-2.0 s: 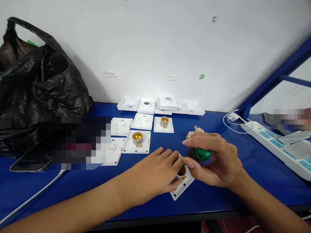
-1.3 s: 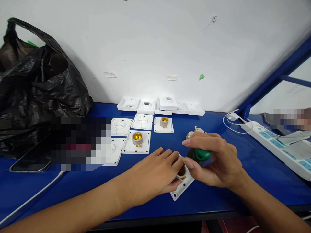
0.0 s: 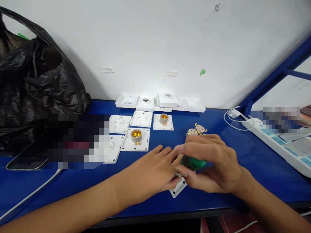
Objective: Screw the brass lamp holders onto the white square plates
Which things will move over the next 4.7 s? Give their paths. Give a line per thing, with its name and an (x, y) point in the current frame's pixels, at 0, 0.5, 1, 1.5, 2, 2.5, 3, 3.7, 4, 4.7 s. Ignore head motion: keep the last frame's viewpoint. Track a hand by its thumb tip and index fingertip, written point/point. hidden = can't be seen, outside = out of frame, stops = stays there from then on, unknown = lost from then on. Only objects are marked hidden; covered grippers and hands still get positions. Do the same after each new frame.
green and black screwdriver: (194, 162) (195, 162) (196, 156) (197, 145) (195, 140) (202, 140) (202, 147) (203, 142) (196, 139) (195, 142)
white square plate with brass lamp holder: hidden (178, 182) (178, 177) (179, 174) stops
right hand: (176, 164)/(175, 157) (177, 164)/(176, 157) (183, 159)/(178, 152) (186, 144)/(187, 134) (193, 141)/(190, 125) (186, 139)/(192, 125) (195, 148)/(194, 132) (190, 140)/(194, 126) (188, 139)/(189, 123) (195, 143)/(189, 125)

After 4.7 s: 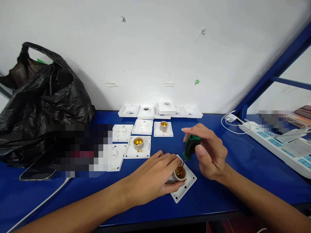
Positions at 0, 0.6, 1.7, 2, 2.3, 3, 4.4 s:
green and black screwdriver: (190, 147) (189, 150) (185, 153) (190, 149) (191, 150) (193, 150) (188, 152)
right hand: (191, 148)/(184, 132) (189, 150)/(183, 136) (191, 157)/(181, 138) (186, 151)/(189, 136) (192, 153)/(193, 136) (187, 154)/(190, 140) (186, 160)/(184, 140)

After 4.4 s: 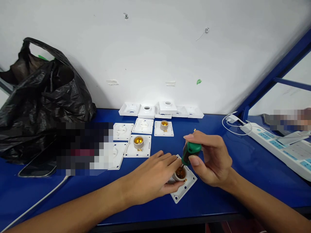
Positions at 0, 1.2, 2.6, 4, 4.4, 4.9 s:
green and black screwdriver: (190, 152) (187, 156) (186, 156) (183, 159) stops
right hand: (187, 160)/(186, 139) (186, 168)/(180, 144) (184, 167)/(179, 141) (183, 168)/(173, 146) (182, 169)/(172, 147) (183, 170)/(173, 144)

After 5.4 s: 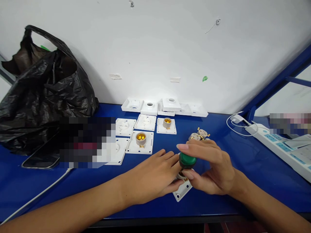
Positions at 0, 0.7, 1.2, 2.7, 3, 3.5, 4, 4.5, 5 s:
green and black screwdriver: (187, 161) (183, 164) (183, 164) (184, 163) (184, 162) (185, 160) (187, 157) (202, 145) (197, 145)
left hand: (182, 181)/(183, 177) (182, 179)/(186, 175) (181, 178)/(186, 175) (183, 181)/(187, 172) (183, 181)/(186, 172) (182, 182)/(183, 172) (181, 183)/(181, 174) (182, 185)/(184, 169) (186, 183)/(184, 169)
right hand: (185, 171)/(174, 147) (181, 174)/(169, 155) (181, 174)/(168, 155) (179, 174)/(169, 154) (180, 175)/(169, 155) (181, 172)/(172, 150) (183, 165)/(178, 145) (193, 147)/(201, 131) (194, 149)/(197, 130)

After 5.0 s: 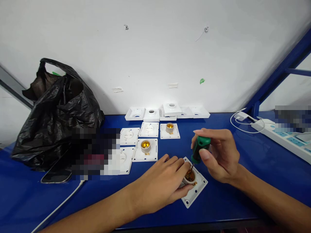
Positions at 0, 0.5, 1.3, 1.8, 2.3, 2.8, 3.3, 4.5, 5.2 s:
green and black screwdriver: (199, 149) (202, 150) (196, 143) (201, 145) (205, 147) (204, 151) (205, 160) (204, 160) (202, 159)
white square plate with brass lamp holder: (190, 182) (190, 182) (190, 181) (190, 181) (190, 181) (190, 181) (190, 184) (190, 189) (190, 188)
left hand: (194, 188)/(191, 173) (193, 188)/(191, 176) (193, 187)/(191, 174) (193, 188)/(192, 172) (193, 188)/(192, 173) (193, 188)/(190, 174) (191, 190)/(192, 182) (187, 194)/(191, 188) (186, 193)/(191, 186)
right hand: (197, 153)/(197, 135) (192, 155)/(200, 135) (186, 148)/(196, 130) (190, 144)/(203, 134) (192, 149)/(205, 136) (192, 153)/(198, 140) (202, 168)/(199, 149) (200, 172)/(199, 148) (200, 167)/(197, 146)

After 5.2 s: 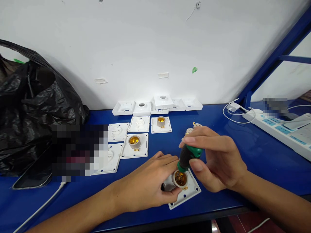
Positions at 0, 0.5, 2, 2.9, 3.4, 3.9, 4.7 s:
green and black screwdriver: (188, 156) (188, 155) (183, 160) (183, 165) (179, 151) (178, 148) (180, 148)
white square plate with brass lamp holder: (180, 183) (180, 183) (180, 184) (180, 184) (179, 179) (177, 173) (175, 169)
left hand: (176, 188)/(181, 181) (176, 190)/(181, 182) (176, 190)/(182, 183) (178, 190)/(188, 177) (177, 186)/(181, 176) (175, 179)/(182, 165) (174, 174)/(177, 165)
right hand: (187, 165)/(181, 142) (188, 164)/(181, 143) (177, 169)/(172, 153) (184, 185)/(169, 159) (188, 159)/(168, 136) (180, 156)/(166, 130) (178, 153)/(175, 134)

